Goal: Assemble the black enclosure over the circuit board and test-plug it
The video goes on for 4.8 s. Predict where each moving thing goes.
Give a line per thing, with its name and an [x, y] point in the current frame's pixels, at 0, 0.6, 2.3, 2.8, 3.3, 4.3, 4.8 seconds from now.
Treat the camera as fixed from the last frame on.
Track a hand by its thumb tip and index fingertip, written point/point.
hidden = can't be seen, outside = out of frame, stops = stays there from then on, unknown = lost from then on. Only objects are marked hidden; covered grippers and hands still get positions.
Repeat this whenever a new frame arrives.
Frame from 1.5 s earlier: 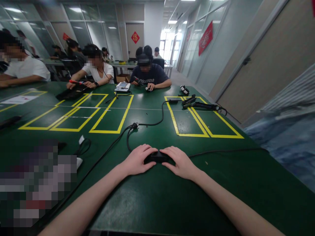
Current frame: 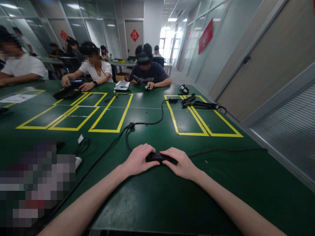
circuit board with black power cord: hidden hidden hidden [215, 135] hidden [215, 133] [171, 149]
black enclosure top cover: [158, 156] [159, 160] hidden [220, 132] [220, 134] [215, 131] [169, 142]
black enclosure bottom shell: [158, 160] [159, 164] hidden [215, 138] [213, 133] [209, 133] [168, 154]
left hand: [160, 164]/[154, 156] [159, 159]/[156, 160] [155, 159]/[156, 161] stops

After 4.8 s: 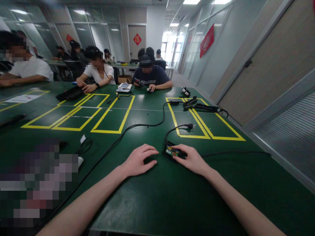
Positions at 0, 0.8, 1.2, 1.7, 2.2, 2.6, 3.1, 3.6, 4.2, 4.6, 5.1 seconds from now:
circuit board with black power cord: [172, 151] [161, 161] [160, 160] [159, 157] [161, 155] [161, 156] [160, 155] [160, 154] [161, 153] [161, 158] [160, 155]
black enclosure top cover: [171, 144] [163, 149] [163, 150] [159, 146] stops
black enclosure bottom shell: [169, 156] [164, 171] [163, 174] [163, 167] [163, 167] [163, 167] [160, 164] [160, 162] [160, 162] [160, 162] [160, 157]
left hand: [156, 161]/[160, 155] [157, 171]/[162, 154] [158, 176]/[162, 154] [156, 161]/[158, 153] [156, 159]/[156, 150] [154, 159]/[154, 150] [153, 160]/[155, 151] [149, 155]/[150, 152] [149, 150]/[148, 154] [149, 155]/[148, 157] [148, 154]/[147, 155]
right hand: [174, 156]/[170, 150] [166, 164]/[160, 159] [165, 163]/[160, 158] [164, 160]/[161, 154] [170, 157]/[167, 151] [173, 156]/[173, 157] [166, 160]/[164, 151] [174, 155]/[173, 155] [174, 152]/[173, 156] [174, 154]/[173, 157] [173, 155]/[170, 155]

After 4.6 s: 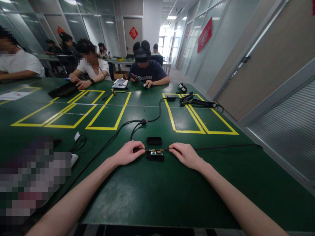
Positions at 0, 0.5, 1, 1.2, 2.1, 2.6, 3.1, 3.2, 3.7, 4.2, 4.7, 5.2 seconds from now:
black enclosure top cover: [154, 140] [154, 140] [154, 140] [154, 140] [154, 141] [156, 143] [157, 144] [158, 144] [157, 147] [155, 153] stops
left hand: [145, 150]/[143, 153] [144, 149]/[143, 150] [145, 150]/[144, 151] [145, 151]/[145, 152] [148, 148]/[152, 145] [150, 150]/[154, 149] [149, 150]/[148, 152] [148, 151]/[147, 151] [148, 153]/[146, 150] [147, 159]/[151, 151] [151, 160]/[152, 151] [155, 159]/[156, 152]
right hand: [169, 149]/[168, 152] [168, 150]/[165, 150] [166, 149]/[165, 153] [166, 151]/[165, 155] [164, 148]/[160, 142] [163, 147]/[162, 146] [164, 148]/[160, 142] [164, 148]/[160, 143] [163, 151]/[162, 149] [161, 160]/[166, 157] [161, 160]/[162, 155] [158, 160]/[156, 153]

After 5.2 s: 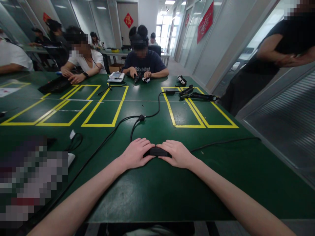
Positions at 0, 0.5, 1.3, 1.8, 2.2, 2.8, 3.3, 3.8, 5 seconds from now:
circuit board with black power cord: hidden hidden hidden hidden hidden hidden [206, 124] [205, 124] [214, 122]
black enclosure top cover: [157, 151] [158, 150] [158, 150] [163, 140] [187, 131] [208, 123] [211, 122] [214, 123] [212, 127]
black enclosure bottom shell: [157, 155] [158, 154] [158, 154] [162, 144] [186, 134] [206, 125] [205, 126] stops
left hand: [155, 155]/[155, 148] [156, 154]/[158, 145] [154, 152]/[158, 144] [151, 148]/[158, 136] [152, 154]/[155, 144] stops
right hand: [158, 156]/[156, 149] [159, 155]/[157, 147] [160, 158]/[156, 147] [167, 147]/[167, 141] unknown

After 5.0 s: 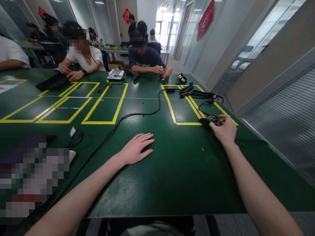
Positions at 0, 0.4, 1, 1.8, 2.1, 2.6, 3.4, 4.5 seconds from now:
circuit board with black power cord: [215, 119] [198, 131] [164, 154] [161, 150] [161, 155] [161, 152] [160, 148] [156, 141]
black enclosure top cover: [212, 124] [193, 130] [156, 143] [162, 139] [162, 141] [156, 139] [158, 134] [158, 134]
black enclosure bottom shell: [203, 123] [191, 135] [163, 164] [163, 164] [163, 164] [163, 163] [161, 156] [161, 156]
left hand: [152, 151]/[156, 141] [152, 151]/[155, 141] [155, 159]/[154, 145] [155, 162]/[157, 145] [158, 165]/[162, 148] [155, 159]/[158, 146] [153, 153]/[154, 148] [146, 139]/[144, 142]

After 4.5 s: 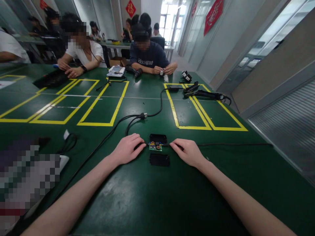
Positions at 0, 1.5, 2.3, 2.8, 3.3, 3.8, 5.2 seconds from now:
circuit board with black power cord: [156, 146] [157, 151] stops
black enclosure bottom shell: [159, 160] [157, 153] stops
left hand: [145, 145]/[143, 146] [148, 146]/[143, 152] [148, 147]/[146, 152] [148, 152]/[150, 152] [149, 152]/[150, 152] [150, 150]/[151, 151] [152, 154]/[146, 155]
right hand: [169, 144]/[173, 151] [167, 149]/[167, 154] [167, 153]/[164, 153] [167, 152]/[167, 153] [168, 154]/[166, 154] [165, 159]/[168, 155] [167, 154]/[165, 153]

